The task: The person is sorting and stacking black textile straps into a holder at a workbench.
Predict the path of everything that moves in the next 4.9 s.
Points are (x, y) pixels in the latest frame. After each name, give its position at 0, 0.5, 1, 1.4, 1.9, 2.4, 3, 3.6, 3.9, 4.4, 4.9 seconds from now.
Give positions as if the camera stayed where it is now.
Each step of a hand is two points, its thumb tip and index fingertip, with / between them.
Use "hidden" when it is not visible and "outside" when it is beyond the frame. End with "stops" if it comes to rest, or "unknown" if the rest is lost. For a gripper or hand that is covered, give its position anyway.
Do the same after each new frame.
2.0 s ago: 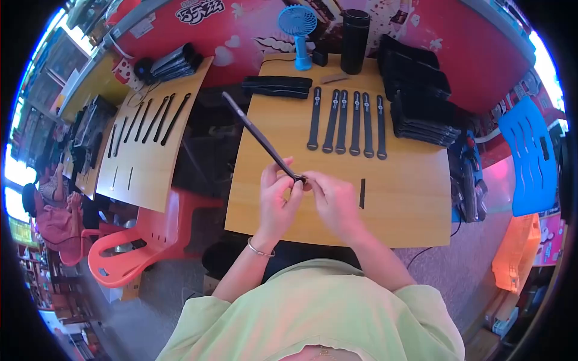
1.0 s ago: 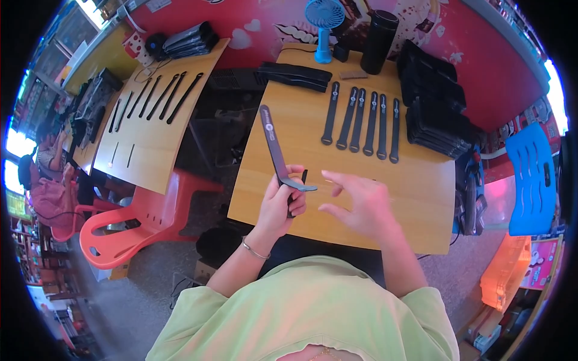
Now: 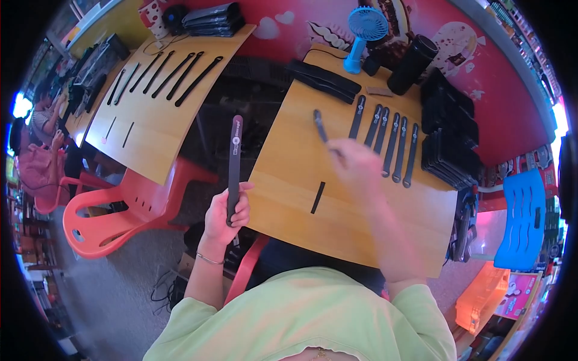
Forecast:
black strap with white logo: (235, 170) (261, 168) (281, 165) (276, 155) (275, 164) (268, 172) (258, 204) (254, 201) (265, 198) (268, 202) (273, 208)
thin wooden stick: hidden hidden hidden (332, 204) (341, 211) (343, 211) (337, 206) (331, 201) (328, 198) (325, 192) (328, 188)
left hand: (230, 184)/(252, 183) (253, 190)/(270, 178) (282, 192)/(298, 176) (304, 185)/(305, 163) (321, 192)/(315, 174) (326, 196)/(318, 174) (327, 201)/(324, 183) (317, 190)/(311, 174) (317, 187)/(311, 169) stops
right hand: (335, 149)/(336, 140) (314, 153)/(327, 140) (332, 166)/(330, 152) (339, 212)/(337, 186) (347, 216)/(350, 189) (347, 214)/(352, 190) (343, 211)/(347, 189) (339, 207)/(334, 191) (338, 200)/(340, 191) (329, 195)/(330, 193) (328, 191)/(329, 191)

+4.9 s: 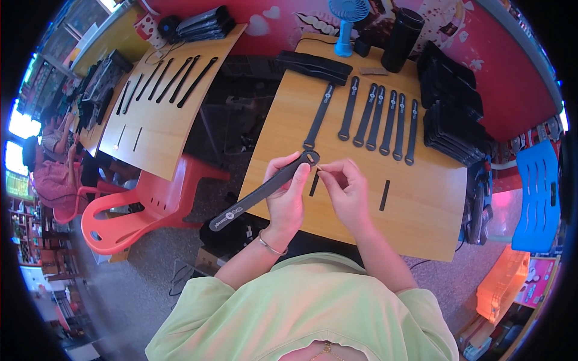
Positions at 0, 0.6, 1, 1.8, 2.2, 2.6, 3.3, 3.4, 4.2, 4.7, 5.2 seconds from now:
black strap with white logo: (266, 190) (263, 199) (245, 187) (300, 134) (303, 131) (296, 133) (292, 130) (289, 129) (310, 123) (314, 134) (311, 134)
left hand: (306, 165)/(297, 152) (306, 168)/(299, 157) (303, 168)/(301, 159) (319, 174)/(307, 176) (318, 176)/(313, 180) (325, 181)/(322, 176) (329, 179)/(329, 179) (327, 177)/(328, 175) (329, 182)/(322, 179) (332, 186)/(325, 187) (332, 190)/(334, 192)
right hand: (320, 172)/(321, 171) (324, 168)/(326, 159) (334, 176)/(321, 160) (327, 186)/(323, 181) (328, 184)/(324, 178) (334, 186)/(327, 176) (339, 184)/(331, 172) (341, 183)/(332, 168) (341, 180)/(335, 172) (346, 183)/(337, 176) (336, 188)/(339, 179)

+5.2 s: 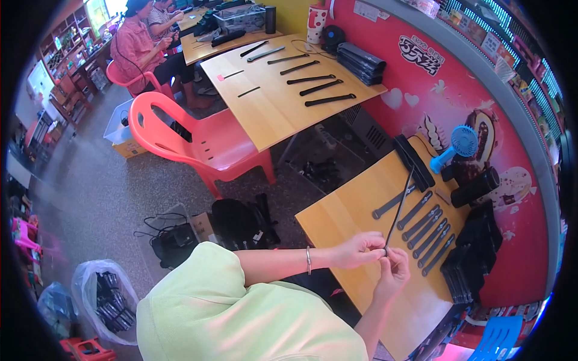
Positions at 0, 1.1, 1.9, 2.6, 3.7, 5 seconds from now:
black strap with white logo: (399, 208) (403, 222) (434, 254) (417, 184) (378, 188) (378, 188)
black strap with white logo: hidden hidden (370, 249) (326, 161) (380, 196) (359, 208)
left hand: (384, 253)/(381, 255) (384, 247)/(390, 246) (350, 253)/(348, 260) (316, 168)/(333, 177) (384, 225)/(392, 218) (390, 239)/(394, 227)
right hand: (381, 254)/(389, 249) (382, 260)/(386, 254) (465, 248)/(464, 242) (418, 201)/(421, 190) (386, 248)/(394, 240) (392, 255)/(399, 253)

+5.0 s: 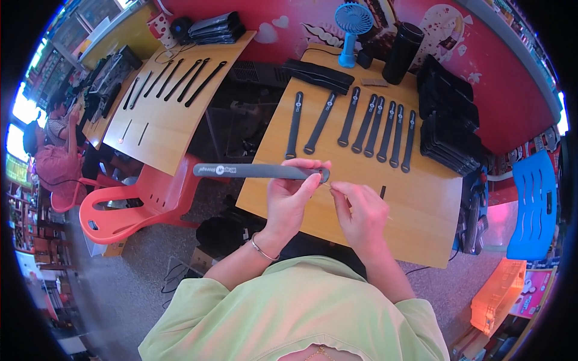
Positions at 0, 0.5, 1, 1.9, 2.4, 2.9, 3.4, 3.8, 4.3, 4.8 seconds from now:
black strap with white logo: (262, 171) (269, 179) (269, 181) (276, 189) (276, 183) (279, 139) (296, 164) (304, 161) (288, 147) (292, 150)
thin wooden stick: (331, 187) (328, 182) (324, 182) (322, 176) (321, 173) hidden hidden hidden hidden hidden
left hand: (320, 175)/(315, 161) (318, 174)/(312, 156) (316, 173)/(307, 158) (323, 176)/(318, 163) (326, 177)/(325, 170) (326, 167)/(320, 168) (330, 182)/(334, 186) (332, 182)/(337, 184) (335, 190)/(330, 186) (336, 195)/(332, 194)
right hand: (336, 189)/(340, 184) (338, 187)/(340, 183) (330, 185)/(334, 181) (337, 187)/(340, 166) (341, 176)/(334, 163) (338, 177)/(334, 166) (351, 183)/(341, 168) (361, 182)/(350, 169) (344, 193)/(338, 181) (347, 198)/(343, 188)

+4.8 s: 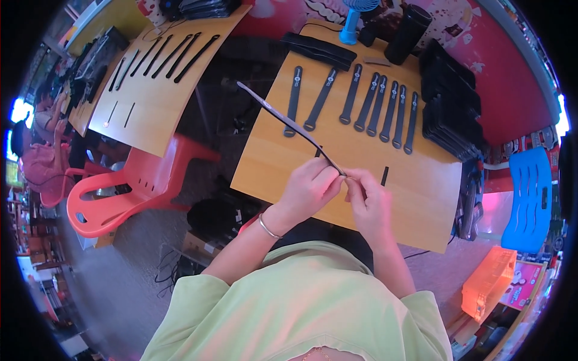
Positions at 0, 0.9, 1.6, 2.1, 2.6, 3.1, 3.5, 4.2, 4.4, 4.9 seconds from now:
black strap with white logo: (294, 125) (296, 167) (335, 130) (346, 135) (371, 147) (382, 173) (416, 174) (459, 212) (437, 213) (437, 213)
black strap with white logo: hidden hidden hidden hidden hidden (381, 155) (342, 189) (275, 156) (313, 165) (340, 218)
thin wooden stick: hidden (352, 168) (374, 184) (431, 157) (439, 158) stops
left hand: (341, 175)/(337, 174) (345, 177)/(346, 157) (354, 170)/(365, 155) (344, 164)/(358, 148) (353, 166)/(366, 156) (363, 185)/(372, 186) (330, 200)/(336, 207) (270, 163)/(281, 169) (290, 179)/(298, 185) (318, 212)/(318, 214)
right hand: (352, 179)/(348, 168) (378, 190)/(373, 171) (387, 196)/(389, 191) (437, 163)/(439, 160) (378, 185)/(394, 161) (386, 178)/(382, 170) (448, 168)/(431, 162) (448, 227)/(458, 216) (421, 227)/(434, 210) (375, 222)/(372, 215)

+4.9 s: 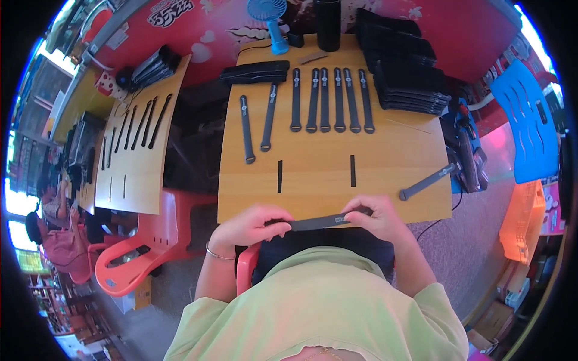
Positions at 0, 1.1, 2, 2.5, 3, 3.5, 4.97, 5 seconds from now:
black strap with white logo: (312, 224) (315, 158) stops
left hand: (289, 225)/(292, 226) (279, 155)/(277, 149) (280, 156)/(278, 153) (281, 158)/(277, 154) (267, 163)/(265, 160) (260, 183)/(264, 192) (253, 187)/(253, 196) (253, 187)/(253, 195)
right hand: (349, 216)/(346, 210) (361, 153)/(363, 149) (359, 153)/(367, 152) (358, 155)/(367, 154) (385, 151)/(386, 150) (461, 189)/(460, 191) (436, 105)/(434, 102) (435, 106)/(433, 103)

